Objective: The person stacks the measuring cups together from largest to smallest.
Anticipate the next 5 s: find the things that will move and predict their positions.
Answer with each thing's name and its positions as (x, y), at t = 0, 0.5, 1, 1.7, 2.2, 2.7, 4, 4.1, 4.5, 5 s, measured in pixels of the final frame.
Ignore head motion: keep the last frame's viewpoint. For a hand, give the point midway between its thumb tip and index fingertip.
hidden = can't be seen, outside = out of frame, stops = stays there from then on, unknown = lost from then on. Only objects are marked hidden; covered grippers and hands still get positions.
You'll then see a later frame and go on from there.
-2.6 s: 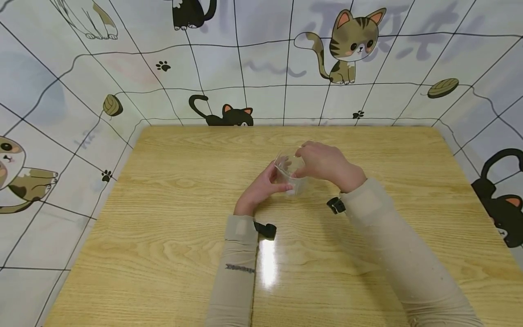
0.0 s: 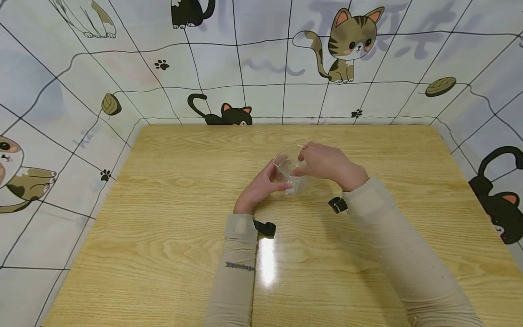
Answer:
right hand: (300, 170) (299, 168) (297, 164) (297, 161) (299, 157) (306, 160) (342, 157) (347, 156) (368, 153) (393, 155)

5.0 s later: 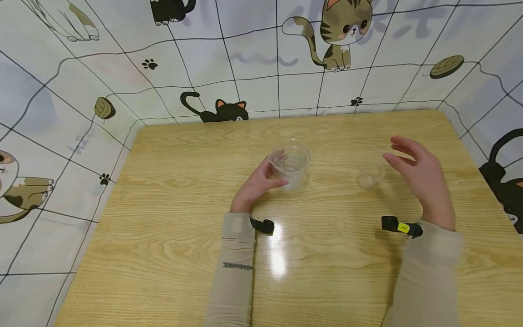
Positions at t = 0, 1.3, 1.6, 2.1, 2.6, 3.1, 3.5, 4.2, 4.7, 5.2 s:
right hand: (393, 147) (378, 168) (377, 168) (375, 166) (375, 167) (374, 168) (373, 167) (370, 169) stops

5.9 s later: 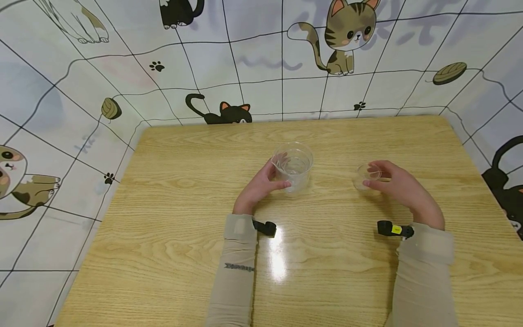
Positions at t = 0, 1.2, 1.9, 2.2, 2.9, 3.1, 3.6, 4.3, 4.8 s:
small clear plastic measuring cup: (367, 177) (365, 175) (359, 174) (355, 174) (347, 173) (346, 173) (339, 176) (333, 174) (335, 166)
right hand: (371, 171) (371, 169) (363, 168) (359, 166) (352, 166) (350, 167) (342, 169) (336, 168) (340, 161)

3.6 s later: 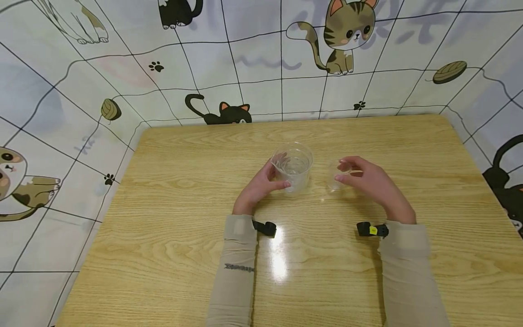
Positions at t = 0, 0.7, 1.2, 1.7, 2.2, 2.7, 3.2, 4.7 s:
small clear plastic measuring cup: (338, 175) (333, 173) (335, 166) (337, 159) (334, 157) (331, 155) (326, 156) (309, 154)
right hand: (342, 168) (336, 168) (339, 160) (340, 154) (337, 152) (334, 151) (327, 152) (310, 152)

